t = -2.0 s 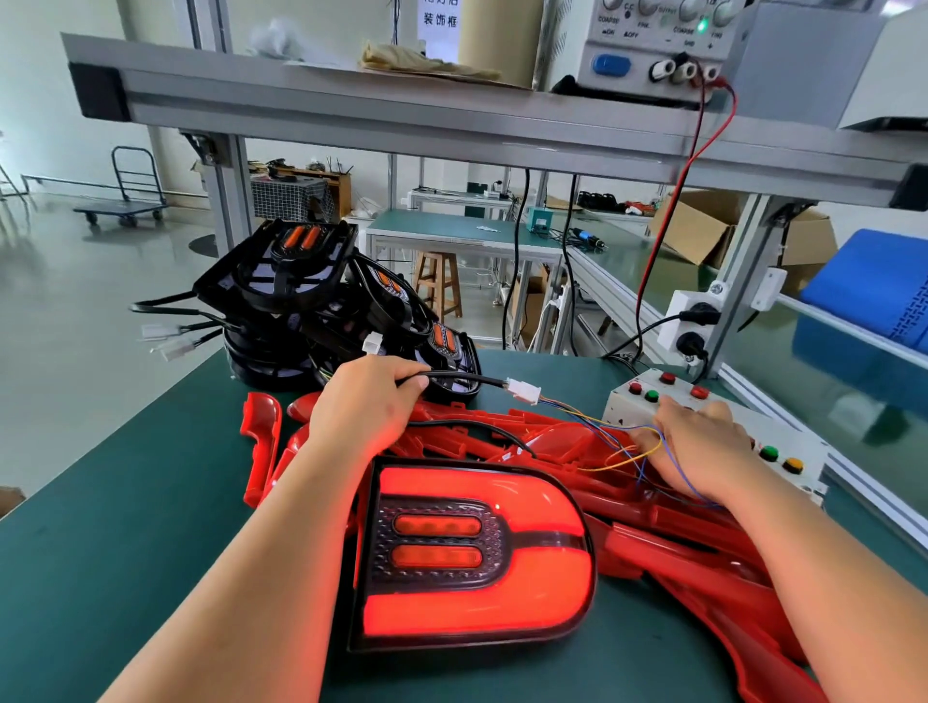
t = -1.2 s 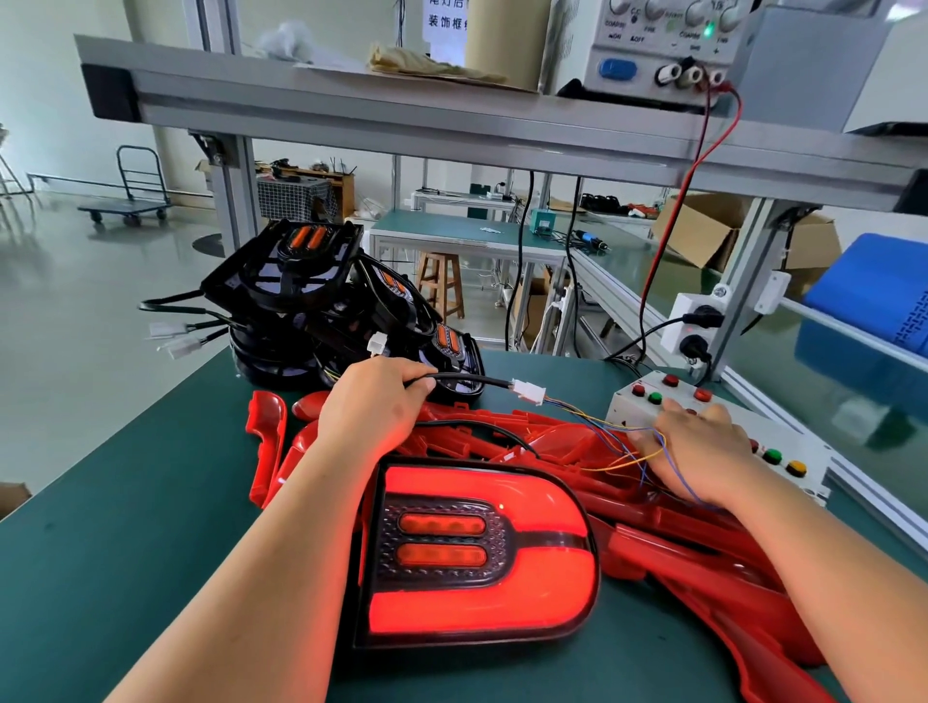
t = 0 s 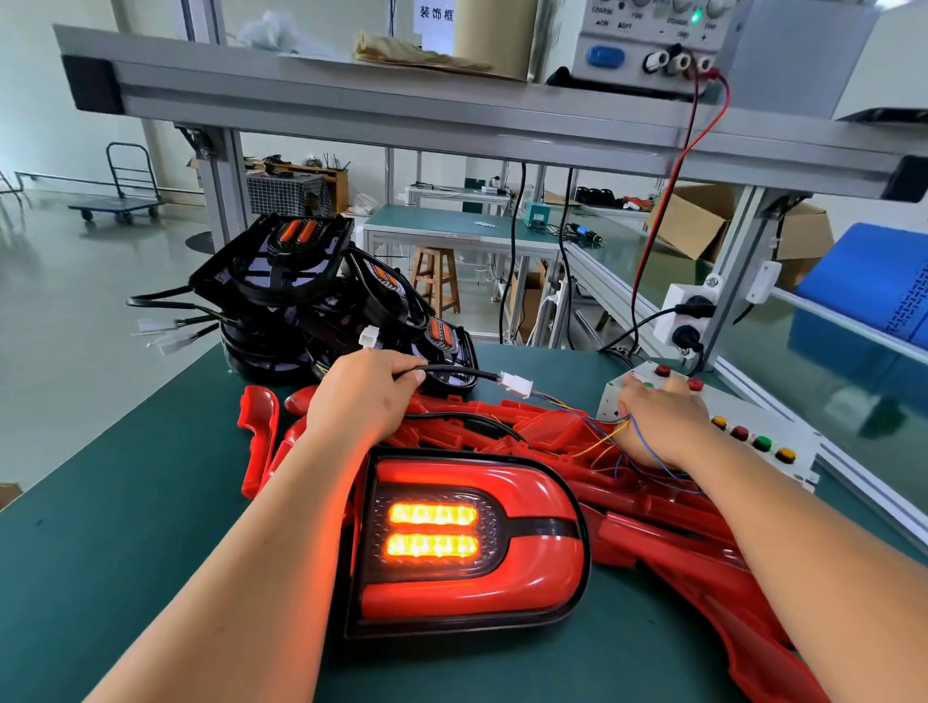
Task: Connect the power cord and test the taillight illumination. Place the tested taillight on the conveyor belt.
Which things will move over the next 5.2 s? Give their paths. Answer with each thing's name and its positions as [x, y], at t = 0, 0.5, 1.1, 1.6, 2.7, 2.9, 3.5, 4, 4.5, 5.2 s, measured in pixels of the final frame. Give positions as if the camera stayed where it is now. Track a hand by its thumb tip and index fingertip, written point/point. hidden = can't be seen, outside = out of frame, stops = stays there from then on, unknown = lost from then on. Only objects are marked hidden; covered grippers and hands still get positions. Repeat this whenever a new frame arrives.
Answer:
assembled red taillight with cable: [465, 542] [465, 542] [465, 542] [465, 542] [465, 542] [465, 542] [465, 542] [465, 542] [467, 524] [456, 508]
white test plug with coloured wires: [523, 387] [526, 388] [527, 389] [527, 387] [563, 379] [550, 390] [590, 374] [559, 427] stops
left hand: [415, 361]/[421, 350] [414, 363]/[422, 353] [414, 363]/[422, 355] [415, 362]/[423, 355] [448, 360]/[470, 346] [516, 378]/[527, 351] [477, 352]/[490, 354] [433, 221]/[451, 221] [289, 333]/[282, 331] [235, 531]/[234, 554]
right hand: [633, 427]/[626, 406] [646, 422]/[641, 395] [724, 482]/[748, 464] [719, 485]/[742, 463] [562, 380]/[586, 409] [546, 393]/[562, 417] [603, 378]/[602, 403] [547, 385]/[546, 391] [547, 482]/[556, 417] [471, 629]/[502, 434]

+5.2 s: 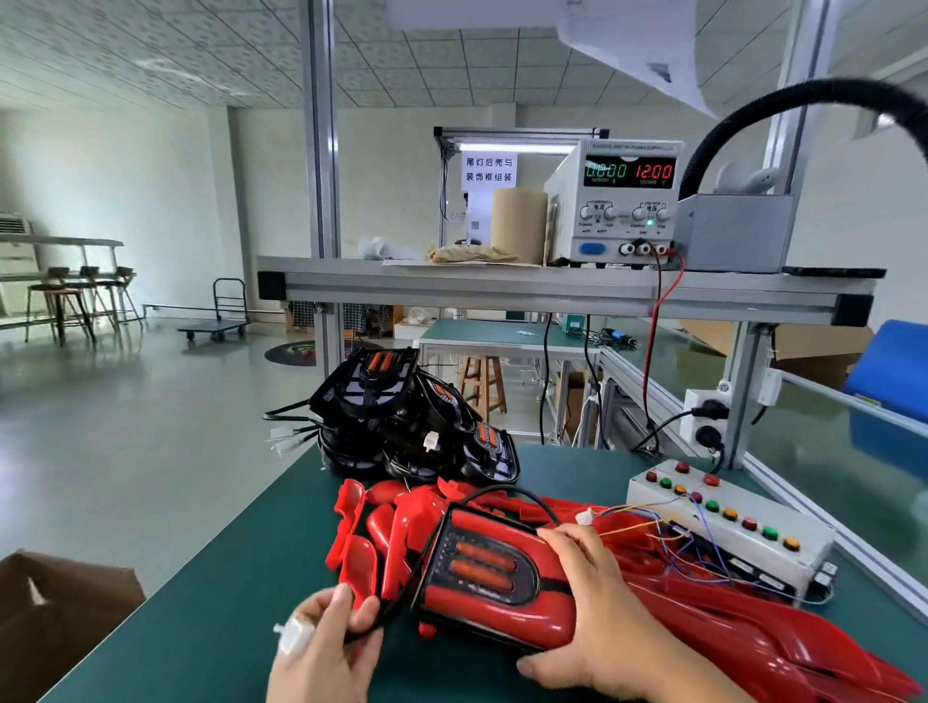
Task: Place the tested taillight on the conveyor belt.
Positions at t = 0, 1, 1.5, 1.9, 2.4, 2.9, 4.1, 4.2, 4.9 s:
assembled red taillight with cable: [500, 580] [430, 469] [477, 509] [551, 507] [794, 466] outside outside outside outside
left hand: [346, 581]/[347, 596] [401, 458]/[409, 453] [457, 490]/[478, 487] [526, 473]/[536, 483] [744, 436]/[748, 459] [910, 347]/[909, 369] outside outside outside
right hand: [512, 667]/[533, 517] [564, 471]/[545, 478] [538, 461]/[529, 466] [568, 445]/[550, 451] [854, 461]/[818, 456] outside unknown

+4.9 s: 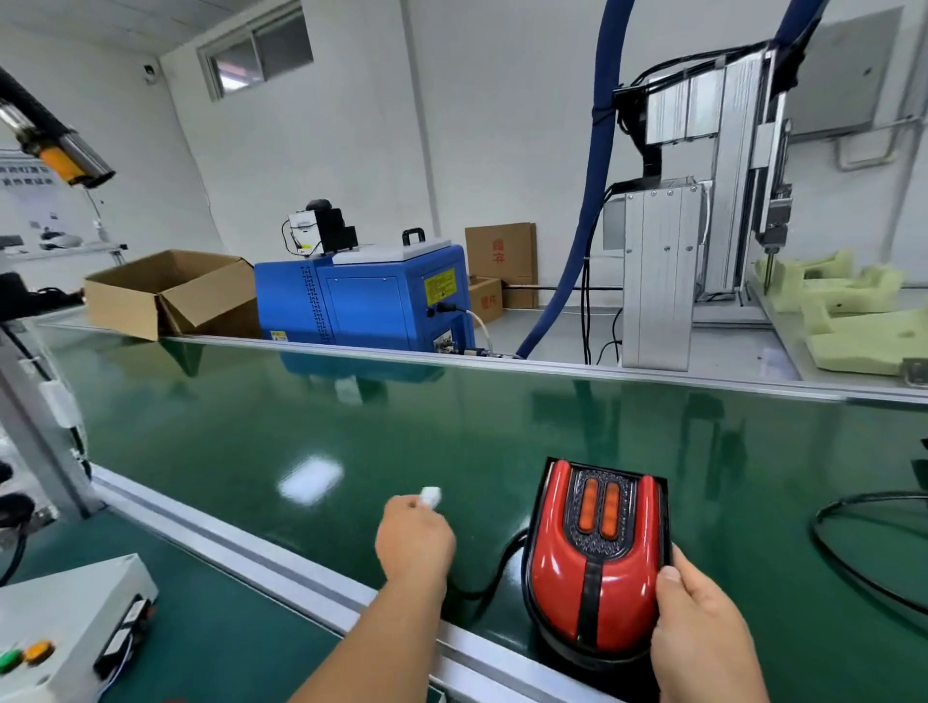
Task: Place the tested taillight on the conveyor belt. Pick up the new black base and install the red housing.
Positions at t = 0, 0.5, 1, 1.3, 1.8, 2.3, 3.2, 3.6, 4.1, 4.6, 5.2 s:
assembled red taillight with cable: [596, 558] [611, 579] [626, 578] [645, 556] [655, 556] [613, 567] hidden hidden hidden hidden hidden
left hand: [412, 509]/[413, 504] [529, 510]/[548, 537] [559, 504]/[560, 560] [576, 496]/[587, 492] [587, 501]/[593, 469] [463, 512]/[479, 465] unknown
right hand: [661, 567]/[654, 534] [687, 584]/[686, 528] [698, 594]/[695, 547] [709, 572]/[717, 526] [731, 572]/[743, 540] [647, 526]/[670, 483] unknown

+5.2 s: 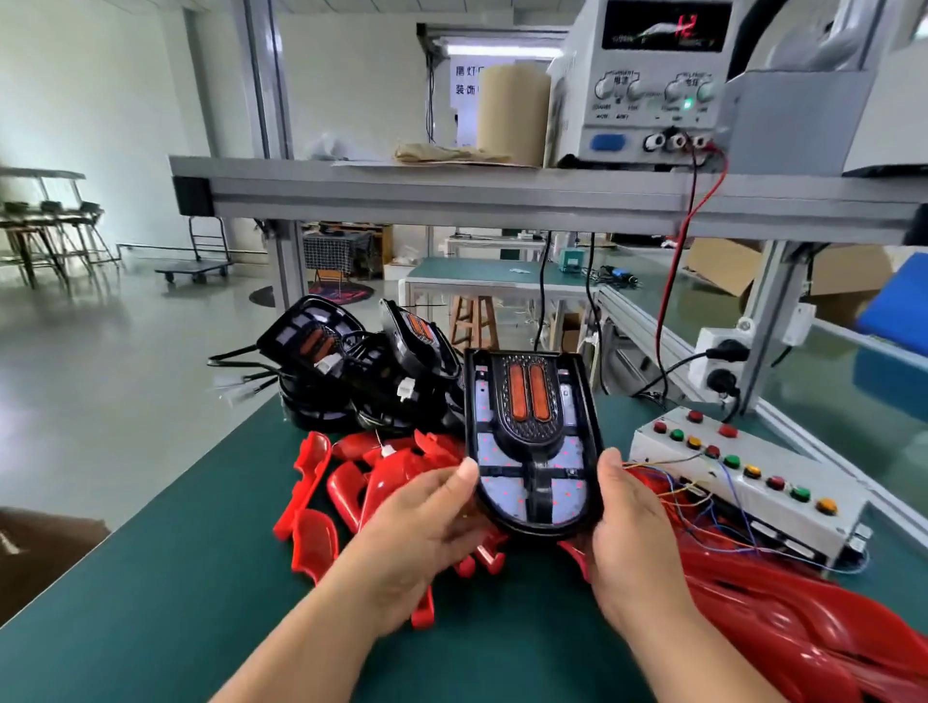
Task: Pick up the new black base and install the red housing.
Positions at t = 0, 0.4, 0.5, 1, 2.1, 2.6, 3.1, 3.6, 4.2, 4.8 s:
black taillight base: [531, 439] [499, 561] [505, 596] [533, 639] [541, 647] [541, 647] [535, 641] [539, 643] [535, 633] [530, 633]
curved red housing piece: hidden hidden hidden hidden [555, 480] [559, 672] [566, 694] [572, 695] [565, 690] [557, 687]
left hand: [475, 466]/[494, 478] [385, 412]/[463, 441] [424, 432]/[478, 459] [476, 514]/[489, 538] [493, 470]/[481, 506] [478, 689]/[503, 656] outside/[512, 641] outside/[501, 660] [479, 702]/[508, 663] outside/[472, 595]
right hand: [597, 443]/[549, 447] [567, 478]/[533, 520] [565, 501]/[537, 543] [551, 526]/[613, 569] [613, 503]/[621, 543] [600, 548]/[633, 584] [627, 633]/[680, 698] [628, 638]/[670, 690] [624, 638]/[671, 695] [621, 643]/[666, 686]

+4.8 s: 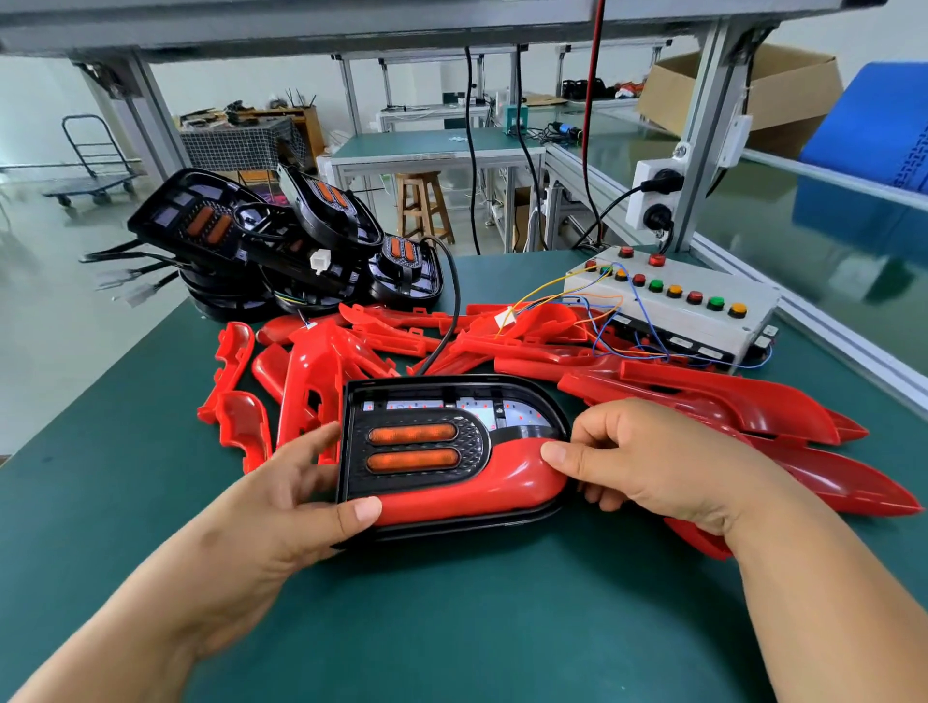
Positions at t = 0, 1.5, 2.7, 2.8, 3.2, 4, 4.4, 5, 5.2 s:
black taillight base: [450, 454] [480, 358] [468, 364] [468, 368] [472, 377] [460, 417] stops
curved red housing piece: [476, 491] [494, 406] [477, 416] [477, 418] [486, 422] [466, 463] stops
curved red housing piece: hidden hidden hidden hidden hidden [276, 380] [294, 303] [440, 329] [450, 345]
left hand: [384, 519]/[391, 432] [395, 439]/[423, 371] [420, 424]/[418, 363] [416, 427]/[414, 365] [419, 421]/[425, 384] [314, 387]/[274, 345] [296, 331]/[317, 321] [401, 327]/[441, 291] [415, 341]/[459, 311]
right hand: [535, 448]/[576, 476] [579, 379]/[545, 381] [553, 393]/[526, 382] [551, 394]/[527, 377] [557, 388]/[526, 396] [530, 426]/[529, 420] [529, 423]/[530, 419] [531, 423]/[537, 428] [531, 422]/[535, 425]

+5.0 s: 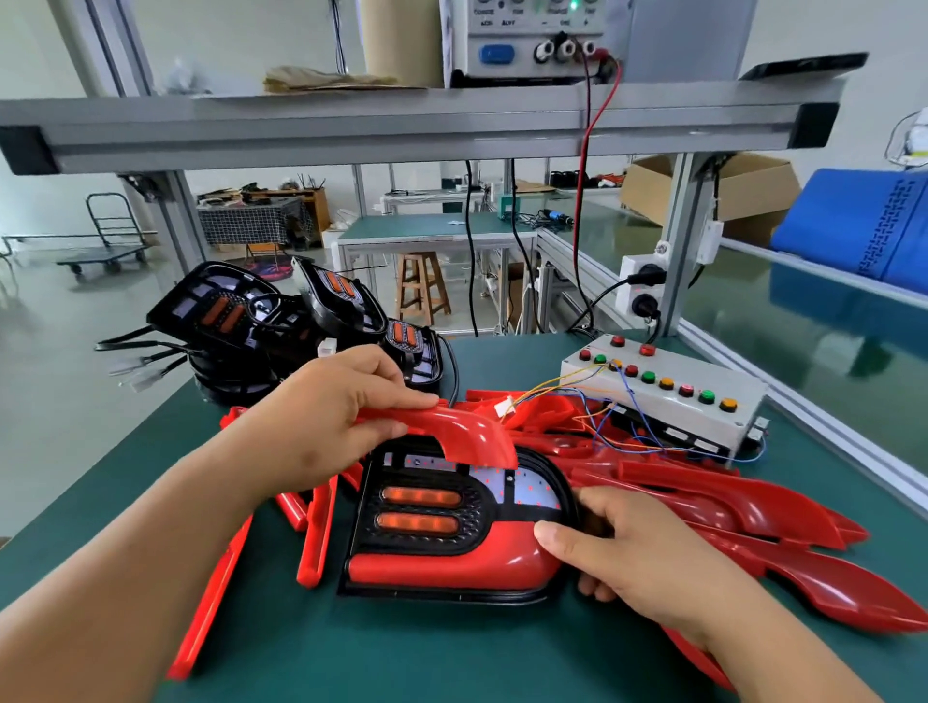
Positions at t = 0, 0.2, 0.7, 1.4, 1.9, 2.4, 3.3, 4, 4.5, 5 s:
curved red housing piece: [442, 428] [451, 443] [478, 453] [478, 459] [476, 462] [478, 462] [481, 465] [476, 461] [474, 458] [485, 459]
left hand: [404, 425]/[444, 391] [418, 438]/[460, 410] [442, 446]/[485, 415] [445, 450]/[487, 421] [438, 454]/[484, 424] [445, 454]/[494, 428] [447, 461]/[493, 436] [427, 462]/[441, 433] [419, 451]/[419, 426] [433, 453]/[427, 433]
right hand: [533, 525]/[539, 529] [533, 526]/[536, 527] [535, 524]/[533, 519] [533, 521]/[533, 517] [532, 524]/[531, 515] [533, 521]/[530, 513] [533, 522]/[533, 490] [529, 483]/[535, 500] [538, 493]/[521, 487] [547, 485]/[532, 476]

